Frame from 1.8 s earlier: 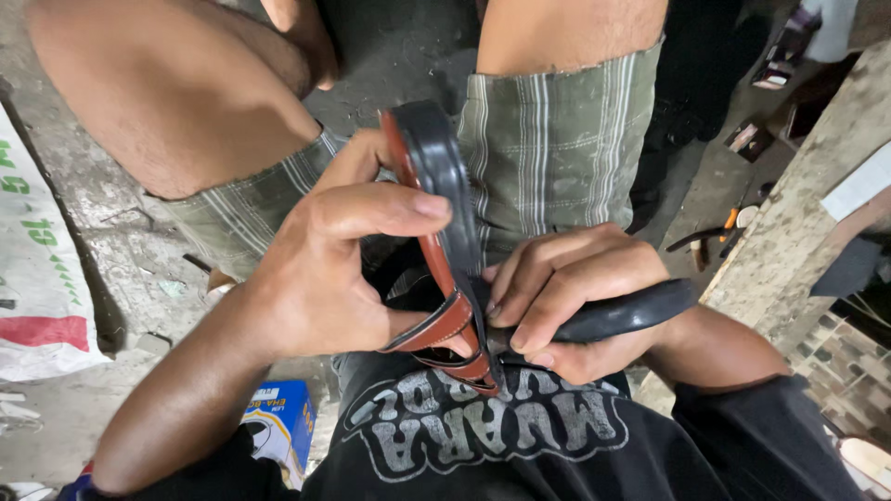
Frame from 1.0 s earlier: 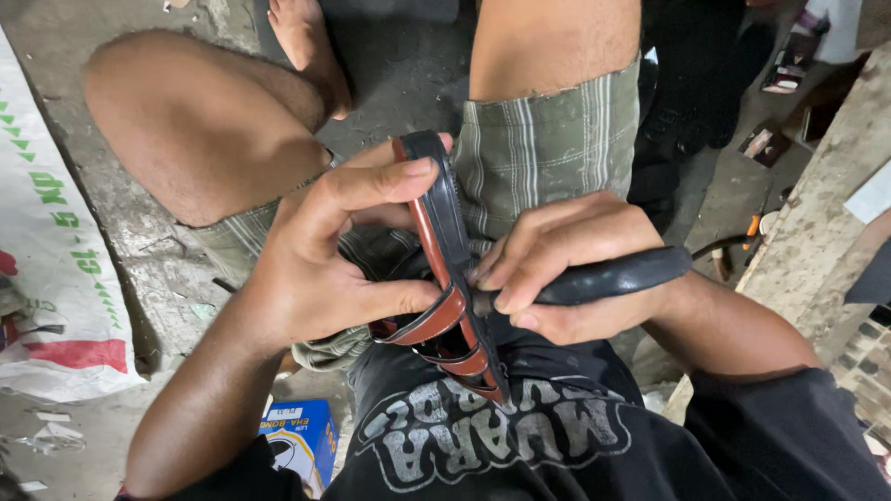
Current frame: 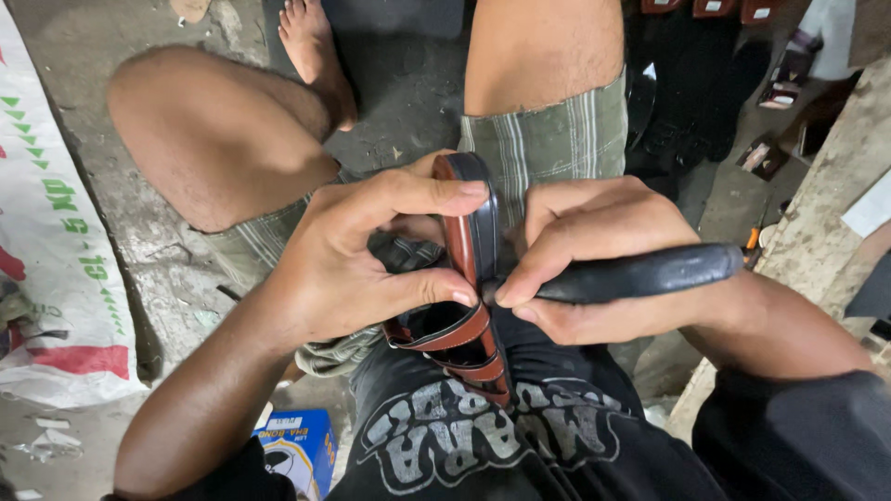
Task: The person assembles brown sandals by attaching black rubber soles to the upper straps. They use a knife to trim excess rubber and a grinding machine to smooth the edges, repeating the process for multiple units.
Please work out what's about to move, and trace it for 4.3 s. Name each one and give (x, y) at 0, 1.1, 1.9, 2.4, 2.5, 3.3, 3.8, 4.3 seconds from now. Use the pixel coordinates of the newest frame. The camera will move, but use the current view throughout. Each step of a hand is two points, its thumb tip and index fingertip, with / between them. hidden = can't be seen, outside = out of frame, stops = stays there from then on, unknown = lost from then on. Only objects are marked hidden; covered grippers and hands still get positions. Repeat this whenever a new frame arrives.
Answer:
brown strapped sandal with black sole: (466, 285) (532, 104) (530, 154) (439, 159) (438, 189) (706, 45) outside outside
black-handled hammer-like tool: (620, 276) (550, 249) stops
left hand: (461, 301)/(467, 200) (415, 153)/(430, 92) (470, 144)/(475, 116) (301, 79)/(482, 51) (312, 103)/(476, 98) (217, 62)/(228, 46) (291, 99)/(285, 68) (288, 117)/(276, 89)
right hand: (522, 314)/(516, 295) (687, 79)/(683, 57) (566, 150)/(582, 169) (534, 229)/(524, 206) (569, 195)/(564, 147) (690, 99)/(703, 68) (755, 8)/outside outside

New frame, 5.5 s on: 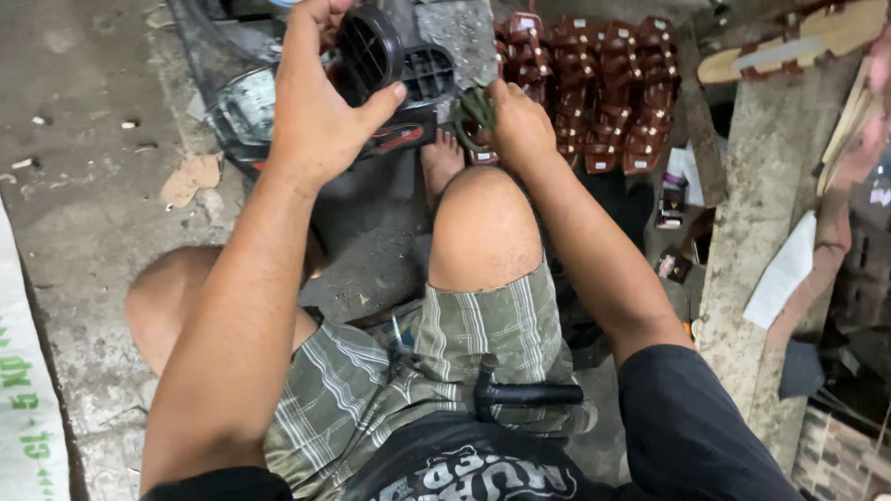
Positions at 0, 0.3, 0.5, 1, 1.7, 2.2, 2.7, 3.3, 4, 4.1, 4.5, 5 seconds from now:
green-handled scissors: (477, 104) (494, 98) (591, 126) (484, 358) (490, 385) (505, 385) (534, 359) (455, 379) (476, 390) (476, 390) (478, 395) (483, 397)
black rubber sole: (369, 49) (139, 31) (144, 96) (394, 364) (404, 412) (409, 419) (226, 245) (238, 335) (217, 381) (214, 386) (220, 420) (223, 425)
left hand: (391, 88)/(339, 12) (141, 51)/outside (80, 109)/(12, 63) (405, 407)/(396, 361) (411, 455)/(410, 402) (414, 453)/(417, 406) (227, 372)/(151, 332) (393, 402)/(369, 358) (414, 432)/(389, 388) (420, 432)/(396, 388) (419, 442)/(397, 400) (432, 441)/(412, 402)
right hand: (480, 134)/(489, 93) (490, 116)/(499, 87) (570, 126)/(583, 101) (489, 366)/(492, 317) (508, 396)/(499, 323) (538, 385)/(521, 324) (521, 387)/(523, 337) (456, 404)/(462, 338) (488, 421)/(483, 349) (488, 418)/(480, 346) (485, 431)/(481, 351) (494, 436)/(487, 352)

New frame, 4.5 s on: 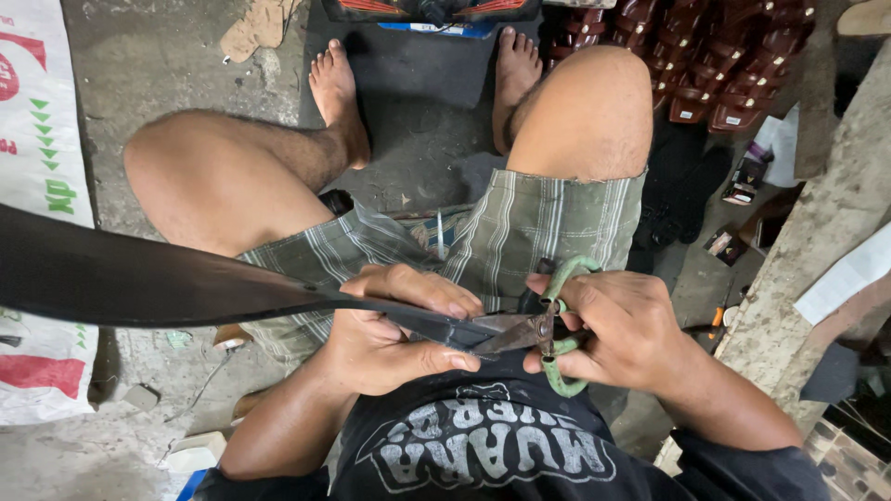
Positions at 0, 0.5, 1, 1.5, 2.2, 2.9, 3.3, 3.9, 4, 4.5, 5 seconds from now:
green-handled scissors: (546, 327) (549, 331) (576, 307) (563, 296) (555, 302) (575, 321) (604, 295) (596, 263) (596, 267) (598, 273) (517, 294)
black rubber sole: (251, 292) (253, 298) (348, 255) (379, 251) (406, 298) (307, 259) (483, 305) (391, 181) (392, 190) (402, 237) (434, 334)
left hand: (463, 362)/(448, 314) (473, 365)/(459, 320) (456, 303)/(442, 246) (361, 235)/(343, 199) (440, 314)/(437, 282) (479, 344)/(477, 313) (510, 356)/(493, 260) (421, 208)/(406, 166) (428, 219)/(408, 179) (301, 239)/(291, 199) (371, 301)/(370, 242)
right hand: (525, 369)/(544, 284) (534, 375)/(549, 287) (539, 356)/(540, 278) (532, 331)/(546, 270) (548, 345)/(559, 287) (578, 355)/(584, 277) (561, 348)/(564, 285) (535, 286)/(551, 269) (536, 287)/(551, 274) (543, 300)/(560, 278) (506, 327)/(521, 259)

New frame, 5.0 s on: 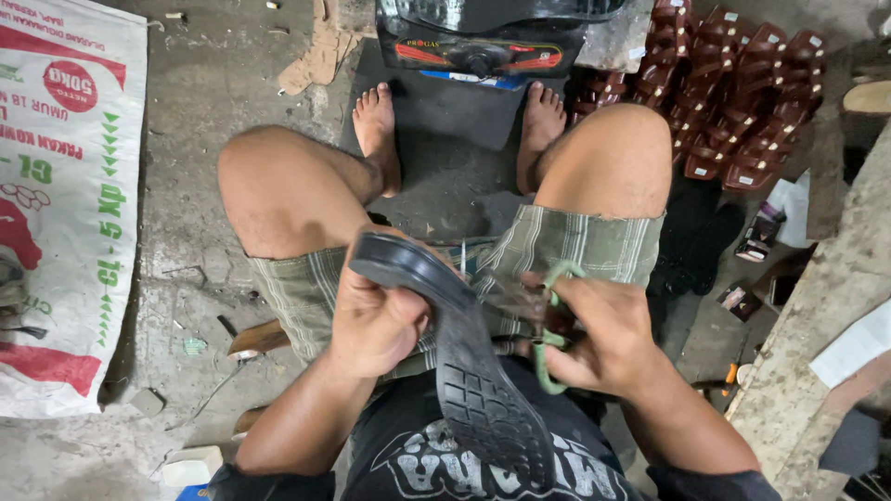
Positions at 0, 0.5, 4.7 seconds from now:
green-handled scissors: (540, 315) (532, 317) (605, 76)
black rubber sole: (462, 341) (478, 352) (560, 257)
brown strapped sandal upper with tan underside: (871, 97) (871, 97) outside
left hand: (409, 304)/(411, 252) (444, 337)/(441, 285) (514, 97)/(510, 79)
right hand: (527, 345)/(545, 281) (515, 357)/(529, 278) outside

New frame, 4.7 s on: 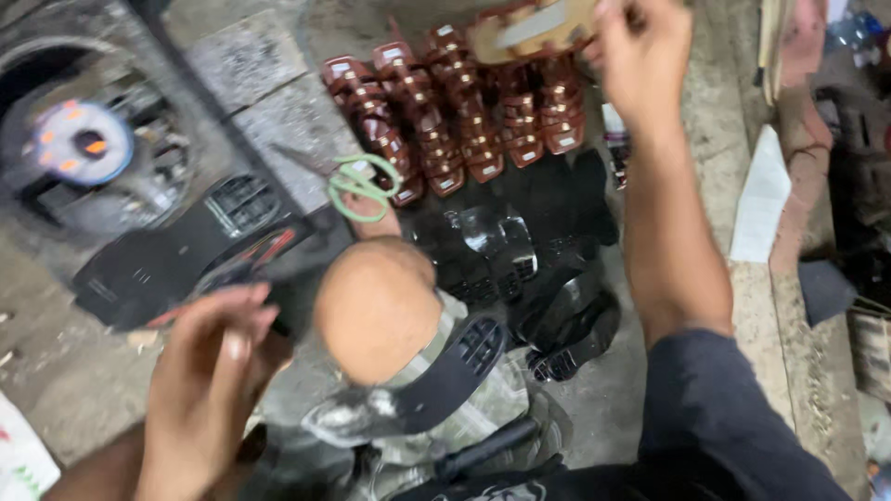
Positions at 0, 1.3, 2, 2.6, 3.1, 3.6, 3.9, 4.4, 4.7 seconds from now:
black rubber sole: (418, 394) (418, 394) (418, 394) (432, 374) (605, 329) outside outside outside outside
brown strapped sandal upper with tan underside: (536, 28) hidden (154, 115) outside outside outside outside outside outside
left hand: (237, 342)/(242, 304) outside outside outside/(125, 488) outside/(275, 495) outside outside outside outside

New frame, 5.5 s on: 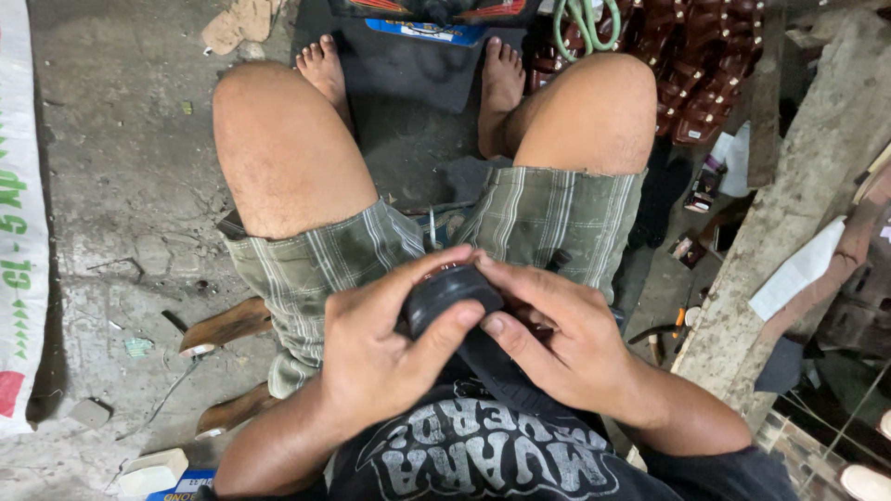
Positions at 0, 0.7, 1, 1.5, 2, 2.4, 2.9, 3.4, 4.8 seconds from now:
black rubber sole: (471, 323) (541, 243) (522, 251) (539, 248) (540, 289) (551, 297) (563, 337) (521, 297) (471, 270)
brown strapped sandal upper with tan underside: (443, 276) (510, 214) (489, 223) (504, 226) (533, 234) (531, 262) (539, 288) (517, 261) (470, 223)
left hand: (474, 304)/(460, 245) (475, 341)/(457, 250) (516, 294)/(503, 251) (524, 300)/(513, 264) (522, 277)/(501, 249) (506, 304)/(484, 259) (537, 370)/(537, 324) (475, 306)/(476, 279) (368, 222)/(361, 209)
right hand: (495, 327)/(490, 262) (587, 189)/(580, 164) (549, 193)/(546, 159) (575, 210)/(596, 186) (584, 255)/(604, 217) (603, 271)/(603, 251) (593, 329)/(604, 309) (575, 281)/(580, 268) (539, 257)/(541, 233)

